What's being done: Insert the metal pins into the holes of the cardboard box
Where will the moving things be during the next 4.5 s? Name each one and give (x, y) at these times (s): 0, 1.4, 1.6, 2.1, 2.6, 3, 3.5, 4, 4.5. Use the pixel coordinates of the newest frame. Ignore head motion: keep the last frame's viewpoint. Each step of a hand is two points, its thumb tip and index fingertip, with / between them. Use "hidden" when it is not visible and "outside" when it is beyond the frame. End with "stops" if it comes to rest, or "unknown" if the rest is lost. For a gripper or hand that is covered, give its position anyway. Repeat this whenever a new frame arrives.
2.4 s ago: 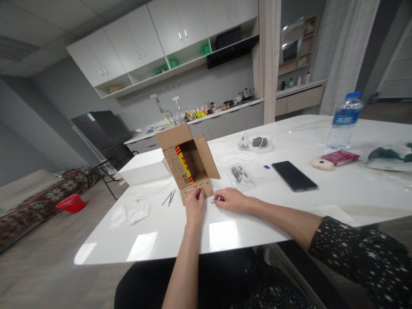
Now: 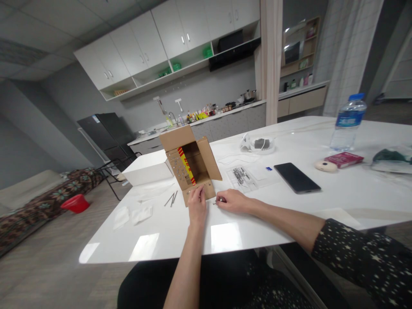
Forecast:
left hand: (202, 191)/(204, 187) (205, 194)/(207, 190) (205, 194)/(207, 190) (205, 194)/(208, 191) (208, 196)/(210, 194) (208, 198)/(211, 196) stops

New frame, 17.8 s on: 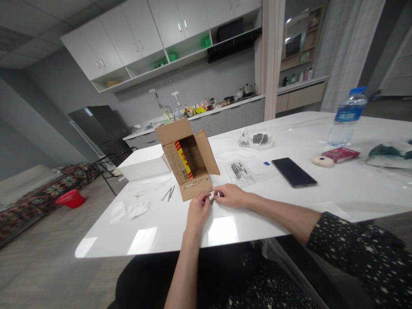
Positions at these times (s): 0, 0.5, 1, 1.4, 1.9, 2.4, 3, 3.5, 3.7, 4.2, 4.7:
left hand: (207, 199)/(211, 196) (207, 199)/(212, 197) (208, 200)/(212, 197) (208, 200)/(213, 198) (208, 201)/(213, 198) (208, 199)/(212, 196) (206, 196)/(209, 191) (205, 182)/(205, 176) (204, 183)/(205, 179) (205, 186)/(206, 183) (206, 188)/(207, 186)

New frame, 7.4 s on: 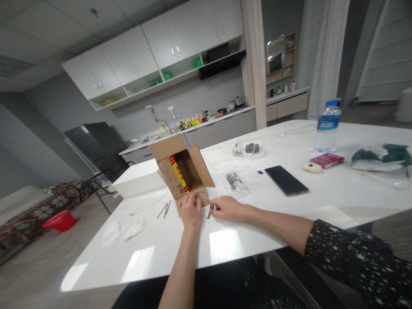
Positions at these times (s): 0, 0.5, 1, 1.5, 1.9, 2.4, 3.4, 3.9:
left hand: (196, 198)/(197, 194) (200, 202)/(202, 197) (194, 202)/(196, 195) (191, 204)/(191, 196) (191, 205)/(190, 197) (197, 206)/(199, 198) (191, 205)/(191, 200) (190, 204)/(191, 200)

